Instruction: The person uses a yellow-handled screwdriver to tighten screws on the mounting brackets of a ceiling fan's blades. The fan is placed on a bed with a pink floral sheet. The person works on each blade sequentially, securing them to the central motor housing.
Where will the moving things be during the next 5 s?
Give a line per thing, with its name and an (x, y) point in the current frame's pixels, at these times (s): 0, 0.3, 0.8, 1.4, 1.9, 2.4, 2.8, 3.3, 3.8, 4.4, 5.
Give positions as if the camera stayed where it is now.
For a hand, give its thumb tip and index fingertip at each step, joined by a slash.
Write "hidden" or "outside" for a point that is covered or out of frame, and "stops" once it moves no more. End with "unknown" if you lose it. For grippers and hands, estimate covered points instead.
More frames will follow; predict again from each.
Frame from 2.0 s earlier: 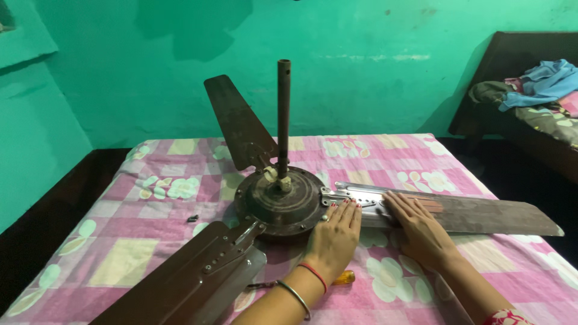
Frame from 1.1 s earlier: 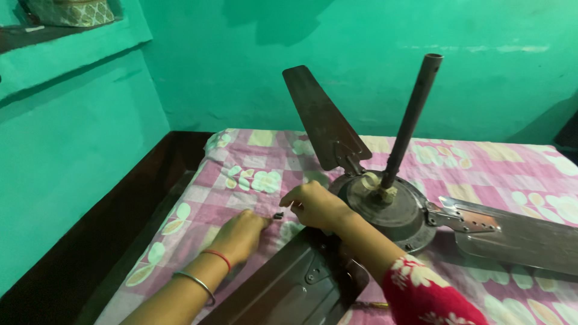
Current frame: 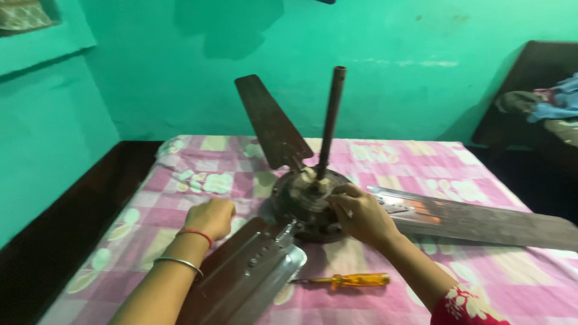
yellow-handled screwdriver: (356, 281) (356, 281) (380, 250) (388, 256) (390, 257) (390, 255) (388, 254) (376, 252) (364, 147) (380, 129) (382, 129)
left hand: (232, 221)/(236, 216) (344, 261)/(343, 254) (375, 261)/(369, 250) (371, 265)/(376, 249) (374, 267)/(376, 250) (374, 263)/(377, 249) (373, 262)/(376, 248) (363, 264)/(364, 257) (372, 160)/(364, 151) (391, 140)/(378, 127) (394, 138)/(378, 130)
right hand: (334, 206)/(327, 199) (392, 218)/(389, 206) (407, 215)/(404, 207) (369, 194)/(367, 187) (367, 194)/(361, 188) (368, 194)/(363, 188) (364, 193)/(358, 188) (366, 197)/(363, 187) (363, 198)/(363, 195) stops

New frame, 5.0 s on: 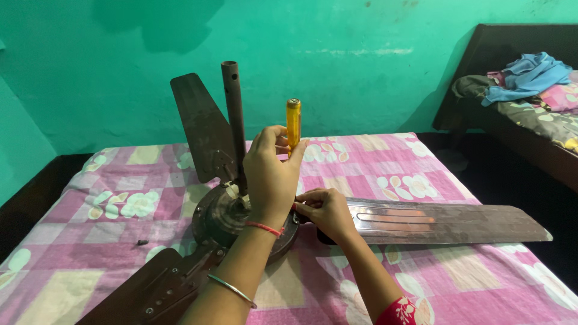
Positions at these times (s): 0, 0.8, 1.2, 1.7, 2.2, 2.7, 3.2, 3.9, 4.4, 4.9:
yellow-handled screwdriver: (294, 130) (294, 129) (301, 128) (293, 126) (305, 128) (298, 127) (308, 127) (307, 129) (303, 125) (297, 121)
brown fan blade: (428, 223) (428, 223) (428, 223) (428, 223) (428, 223) (428, 223) (428, 223) (422, 218) (442, 201) (447, 198)
left hand: (306, 140)/(287, 132) (307, 140)/(287, 133) (305, 141)/(296, 92) (299, 139)/(285, 90) (312, 141)/(304, 94) (306, 138)/(297, 91) (312, 139)/(307, 92) (312, 140)/(307, 93) (310, 135)/(302, 90) (305, 133)/(295, 86)
right hand: (295, 205)/(298, 201) (295, 205)/(297, 199) (297, 207)/(299, 200) (295, 206)/(296, 201) (298, 208)/(297, 205) (297, 208)/(293, 200) (357, 192)/(376, 176) (390, 217)/(391, 215) (398, 206)/(401, 201) (402, 205)/(407, 198)

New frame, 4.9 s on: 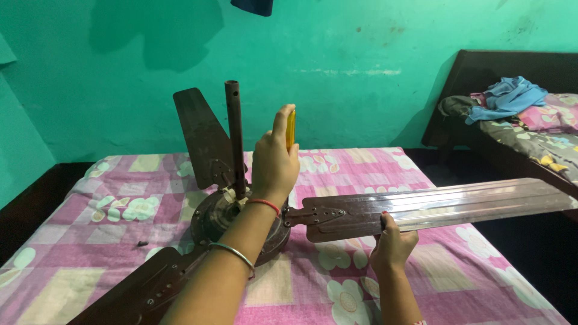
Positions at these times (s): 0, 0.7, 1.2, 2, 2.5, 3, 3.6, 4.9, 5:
right hand: (385, 213)/(390, 207) (372, 213)/(379, 208) (367, 216)/(376, 211) stops

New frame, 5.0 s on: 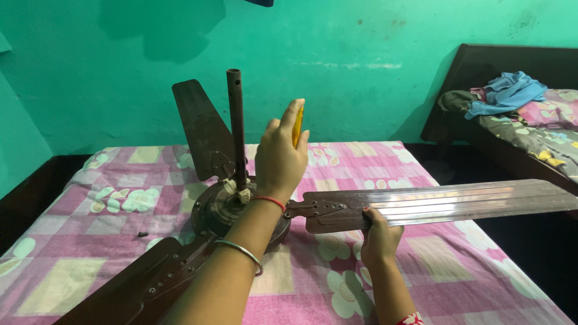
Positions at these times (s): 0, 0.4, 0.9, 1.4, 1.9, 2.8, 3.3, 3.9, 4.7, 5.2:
yellow-handled screwdriver: (297, 129) (296, 129) (291, 129) (293, 128) (290, 128) (286, 126) (291, 127) (298, 129) stops
left hand: (304, 135)/(299, 100) (303, 134)/(301, 98) (301, 129)/(294, 95) (303, 130)/(297, 98) (300, 135)/(291, 101) (294, 133)/(285, 98) (296, 133)/(293, 97) (305, 136)/(298, 99) stops

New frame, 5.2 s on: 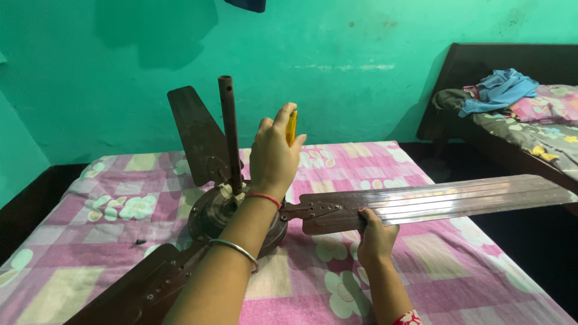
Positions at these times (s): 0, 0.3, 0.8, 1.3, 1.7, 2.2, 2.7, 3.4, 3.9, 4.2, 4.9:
yellow-handled screwdriver: (291, 132) (292, 131) (286, 131) (289, 132) (296, 134) (292, 133) (285, 132) (279, 131) (279, 132) stops
left hand: (299, 137)/(291, 104) (297, 137)/(296, 101) (296, 136)/(289, 103) (299, 137)/(293, 104) (306, 140)/(297, 106) (298, 138)/(297, 102) (296, 137)/(286, 101) (285, 137)/(281, 100) (286, 137)/(283, 99) (289, 137)/(284, 103) (292, 139)/(285, 106)

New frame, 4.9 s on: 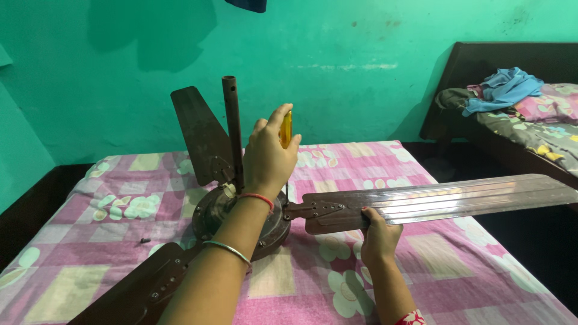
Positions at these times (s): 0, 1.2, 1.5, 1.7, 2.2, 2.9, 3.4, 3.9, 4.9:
yellow-handled screwdriver: (285, 133) (290, 129) (285, 133) (288, 131) (289, 133) (288, 133) (299, 129) (287, 135) (320, 284)
left hand: (294, 139)/(287, 106) (294, 134)/(291, 101) (292, 141)/(286, 106) (294, 139)/(290, 102) (292, 144)/(289, 104) (295, 143)/(286, 106) (299, 143)/(297, 103) (290, 148)/(285, 108) (316, 285)/(317, 263)
right hand: (367, 208)/(373, 205) (367, 208)/(372, 205) (367, 208)/(373, 205) (367, 208)/(373, 205) (366, 208)/(375, 204) (367, 207)/(373, 205) (368, 208)/(375, 204) (374, 204)/(369, 203) (389, 202)/(441, 223)

